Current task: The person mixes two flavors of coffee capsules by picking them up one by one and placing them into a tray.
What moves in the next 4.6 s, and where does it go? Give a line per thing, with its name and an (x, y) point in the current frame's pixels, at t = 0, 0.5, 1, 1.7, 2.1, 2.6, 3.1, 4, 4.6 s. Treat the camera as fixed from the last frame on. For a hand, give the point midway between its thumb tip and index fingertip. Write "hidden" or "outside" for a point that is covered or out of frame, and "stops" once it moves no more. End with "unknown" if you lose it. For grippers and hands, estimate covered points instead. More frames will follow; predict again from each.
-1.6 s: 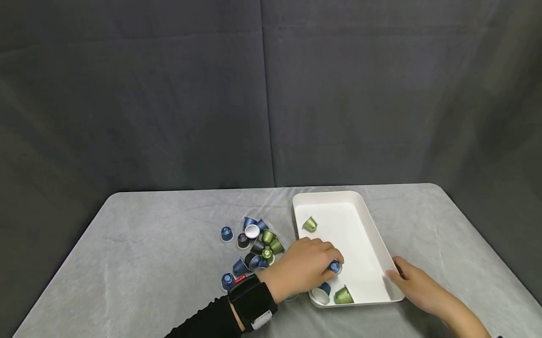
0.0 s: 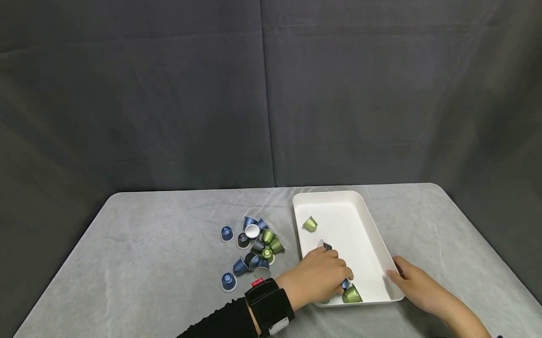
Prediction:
blue coffee capsule: (229, 281) (229, 281) (229, 281) (229, 281) (229, 281) (230, 281) (229, 280) (230, 277) (231, 266)
left hand: (343, 279) (334, 275) (321, 273) (270, 248) (248, 253) (237, 268) (234, 275) (233, 271) (237, 262)

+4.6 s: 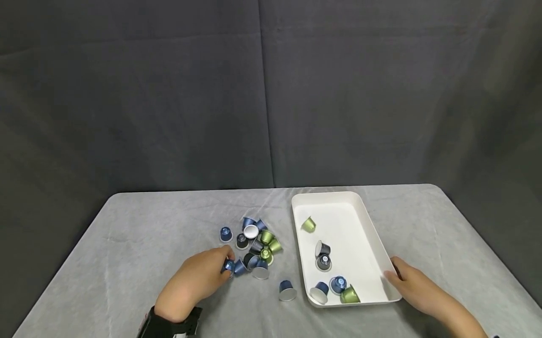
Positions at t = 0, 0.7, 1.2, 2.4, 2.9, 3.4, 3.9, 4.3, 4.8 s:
blue coffee capsule: (229, 267) (240, 257) (261, 260) (305, 260) (328, 272) (333, 279) (336, 283) (338, 285) (339, 289)
left hand: (235, 262) (248, 254) (269, 255) (308, 255) (329, 267) (331, 274) (333, 277) (334, 278) (337, 278)

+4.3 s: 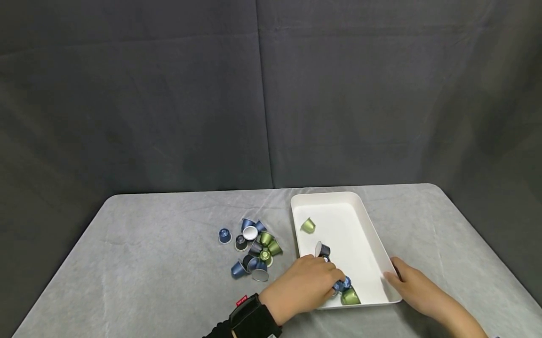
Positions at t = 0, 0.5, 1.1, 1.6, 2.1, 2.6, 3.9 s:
left hand: (334, 279) (337, 279) (319, 254) (294, 236) (273, 228) (238, 219) (228, 232)

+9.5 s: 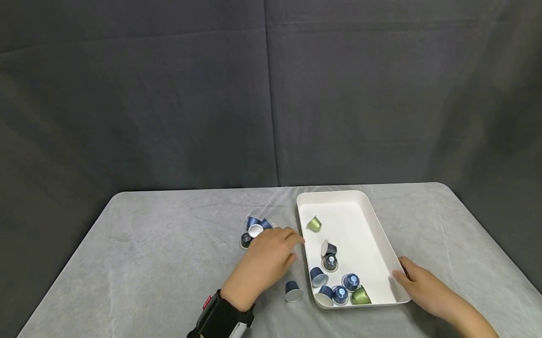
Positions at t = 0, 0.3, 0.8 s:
left hand: (298, 244) (278, 233) unknown

